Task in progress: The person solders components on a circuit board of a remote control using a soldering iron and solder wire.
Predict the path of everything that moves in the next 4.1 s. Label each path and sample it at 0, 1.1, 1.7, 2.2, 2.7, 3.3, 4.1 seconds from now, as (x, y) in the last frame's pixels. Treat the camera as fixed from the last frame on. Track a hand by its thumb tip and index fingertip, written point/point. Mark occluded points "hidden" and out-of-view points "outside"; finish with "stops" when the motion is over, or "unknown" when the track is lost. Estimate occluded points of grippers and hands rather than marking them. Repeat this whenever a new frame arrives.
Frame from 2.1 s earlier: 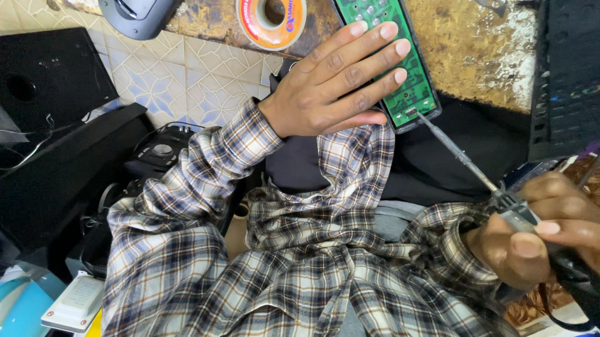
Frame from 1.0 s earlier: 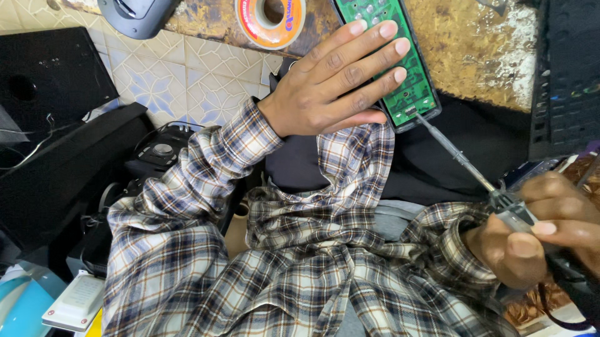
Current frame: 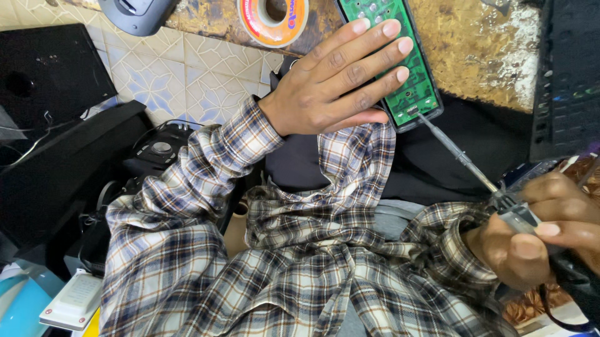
right hand: (527, 224)/(534, 245) (526, 230)/(532, 244) (531, 233)/(538, 241) (531, 233)/(532, 241) (503, 228)/(513, 239) (533, 241)/(528, 241) (526, 235)/(530, 242)

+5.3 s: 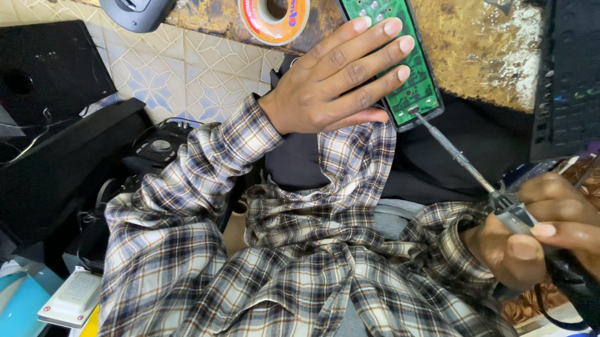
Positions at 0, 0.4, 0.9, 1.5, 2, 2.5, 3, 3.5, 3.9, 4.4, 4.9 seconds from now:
soldering iron: (503, 203) (503, 204) (504, 204) (537, 222) (561, 220) (553, 193) (542, 189) (542, 190) (537, 189) (537, 190) (540, 197)
orange solder wire spool: (274, 11) (274, 11) (274, 11) (274, 11) (276, 8) (308, 113) (344, 144) (343, 142) (346, 144) stops
left hand: (390, 120)/(407, 68) (391, 120)/(406, 69) (391, 120)/(407, 68) (392, 129)/(410, 81) (301, 17)/outside (315, 143)/(313, 113) (347, 167)/(345, 151) (347, 165)/(344, 150) (351, 167)/(347, 149) (345, 166)/(348, 150) (346, 165)/(351, 149)
right hand: (530, 232)/(530, 236) (518, 230)/(533, 240) (525, 231)/(529, 242) (571, 267)/(570, 254) (599, 260)/(588, 245) outside/(573, 196) outside/(559, 192) (597, 222)/(544, 201) outside/(554, 198) (588, 214)/(527, 204) (594, 223)/(575, 194)

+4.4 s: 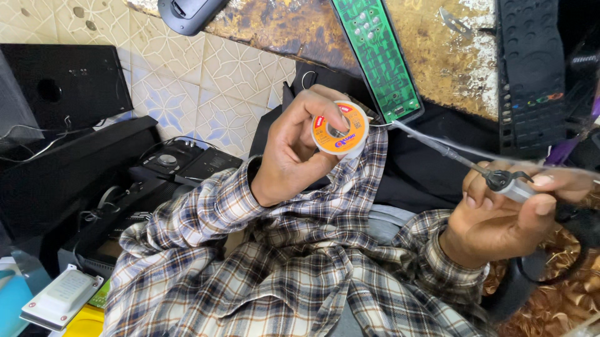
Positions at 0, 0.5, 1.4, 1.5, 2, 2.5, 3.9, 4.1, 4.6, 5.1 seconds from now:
soldering iron: (499, 181) (499, 181) (509, 195) (505, 197) (484, 195) (484, 190) (478, 183) stops
orange solder wire spool: (339, 128) (340, 127) (312, 44) (309, 43) (294, 37) stops
left hand: (337, 150)/(340, 128) (339, 148)/(341, 127) (307, 52)/(305, 32) (304, 50)/(300, 28) (367, 122)/(376, 109) (377, 114)/(391, 82) (374, 107)/(391, 81) stops
right hand: (536, 193)/(494, 197) (538, 196)/(528, 181) (555, 221)/(531, 224) (552, 221)/(526, 226) (531, 219)/(511, 221) (522, 212)/(507, 216) (515, 208)/(514, 207) (517, 209)/(515, 206) (514, 205)/(511, 210) (510, 204)/(506, 213)

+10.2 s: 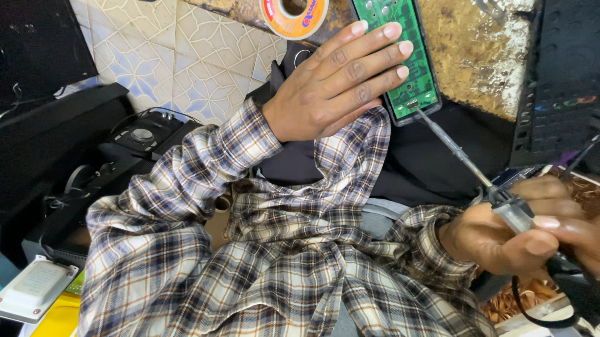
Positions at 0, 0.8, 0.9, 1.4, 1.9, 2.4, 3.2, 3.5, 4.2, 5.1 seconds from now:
soldering iron: (501, 198) outside hidden hidden (538, 241) (501, 204) (487, 207) (495, 213) (490, 207) (487, 210)
left hand: (382, 100)/(406, 71) (382, 95)/(411, 68) (381, 94)/(409, 67) (375, 92)/(404, 67) (363, 89)/(398, 74) stops
right hand: (540, 230)/(521, 225) outside unknown

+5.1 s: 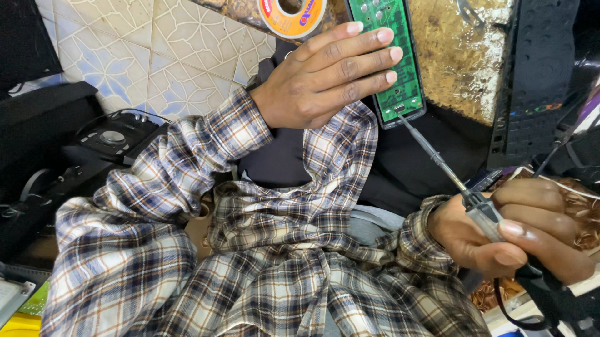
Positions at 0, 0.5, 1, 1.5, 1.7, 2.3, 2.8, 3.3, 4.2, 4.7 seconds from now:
soldering iron: (474, 202) (472, 200) (470, 199) (470, 200) (470, 199) (482, 203) (480, 197) stops
right hand: (511, 258)/(510, 234) (503, 258)/(504, 232) (501, 258)/(501, 233) (500, 260)/(503, 234) (500, 259)/(502, 234) (530, 265)/(542, 227) (527, 258)/(509, 226) (526, 253)/(517, 219) (523, 249)/(508, 223) (527, 255)/(511, 225)

